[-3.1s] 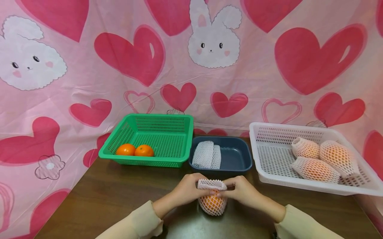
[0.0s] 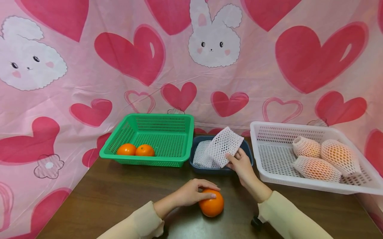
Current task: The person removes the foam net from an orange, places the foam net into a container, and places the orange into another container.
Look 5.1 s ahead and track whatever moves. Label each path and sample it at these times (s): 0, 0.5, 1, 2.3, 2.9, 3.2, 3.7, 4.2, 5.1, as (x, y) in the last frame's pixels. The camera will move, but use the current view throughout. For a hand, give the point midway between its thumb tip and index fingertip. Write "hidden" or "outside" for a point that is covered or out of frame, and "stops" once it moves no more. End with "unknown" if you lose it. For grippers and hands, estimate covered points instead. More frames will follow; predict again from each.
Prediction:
orange: (211, 203) (211, 203) (212, 202) (212, 199) (204, 184) (195, 176) (179, 159) (169, 146) (168, 145)
left hand: (218, 195) (218, 195) (219, 195) (218, 199) (211, 184) (201, 174) (184, 157) (174, 144) (172, 143)
right hand: (230, 150) (239, 146) (237, 147) (225, 154) (223, 148) (216, 147) (200, 151) (192, 151) (190, 152)

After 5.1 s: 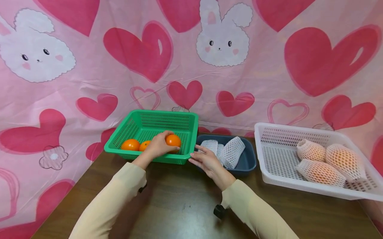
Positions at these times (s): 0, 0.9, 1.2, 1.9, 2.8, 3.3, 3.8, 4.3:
orange: (173, 142) (171, 148) (169, 149) (169, 149) (173, 150) stops
left hand: (176, 141) (174, 148) (171, 148) (171, 147) (172, 145) (176, 140) (187, 138) (204, 141)
right hand: (194, 150) (193, 151) (193, 151) (193, 151) (198, 151) (211, 146) (236, 143) (267, 144)

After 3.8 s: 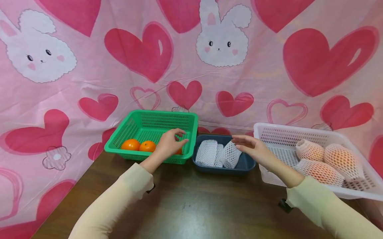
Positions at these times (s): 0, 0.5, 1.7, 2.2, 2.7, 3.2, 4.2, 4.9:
orange: (323, 173) (323, 173) (323, 173) (318, 171) (316, 171) (313, 171) (299, 168) (296, 162)
white foam net: (321, 172) (321, 172) (321, 172) (314, 170) (311, 171) (308, 170) (295, 167) (294, 162)
left hand: (187, 138) (204, 141) (254, 156) (262, 159) stops
right hand: (235, 142) (266, 144) (318, 164) (315, 168) (315, 171) (310, 171) (297, 169) (291, 164)

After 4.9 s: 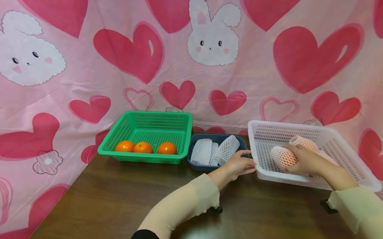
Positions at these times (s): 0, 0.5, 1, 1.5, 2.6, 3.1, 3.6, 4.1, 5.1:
orange: (288, 158) (283, 152) (273, 150) (255, 158) (217, 186) (211, 188) (212, 189) (214, 191) (216, 193)
white foam net: (285, 157) (280, 151) (271, 149) (253, 157) (216, 187) (210, 189) (211, 189) (214, 189) (216, 191)
left hand: (256, 158) (256, 160) (248, 160) (233, 166) (209, 180) (206, 182) (207, 183) (210, 182) (210, 181)
right hand: (284, 160) (278, 152) (268, 149) (249, 156) (212, 184) (208, 186) (211, 183) (214, 182) (216, 182)

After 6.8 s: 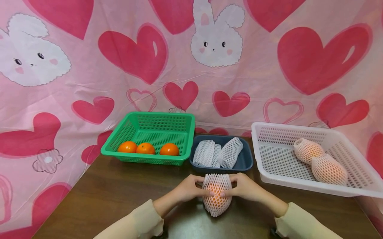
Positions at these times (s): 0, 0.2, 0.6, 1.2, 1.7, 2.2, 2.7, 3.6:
white foam net: (217, 195) (216, 195) (216, 197) (214, 195) (214, 194) (213, 191) (212, 189) (214, 184)
left hand: (214, 192) (212, 193) (212, 192) (212, 192) (208, 192) (209, 184) (210, 191) (210, 190)
right hand: (220, 194) (221, 194) (221, 194) (214, 190) (214, 192) (213, 186) (215, 185) (217, 188)

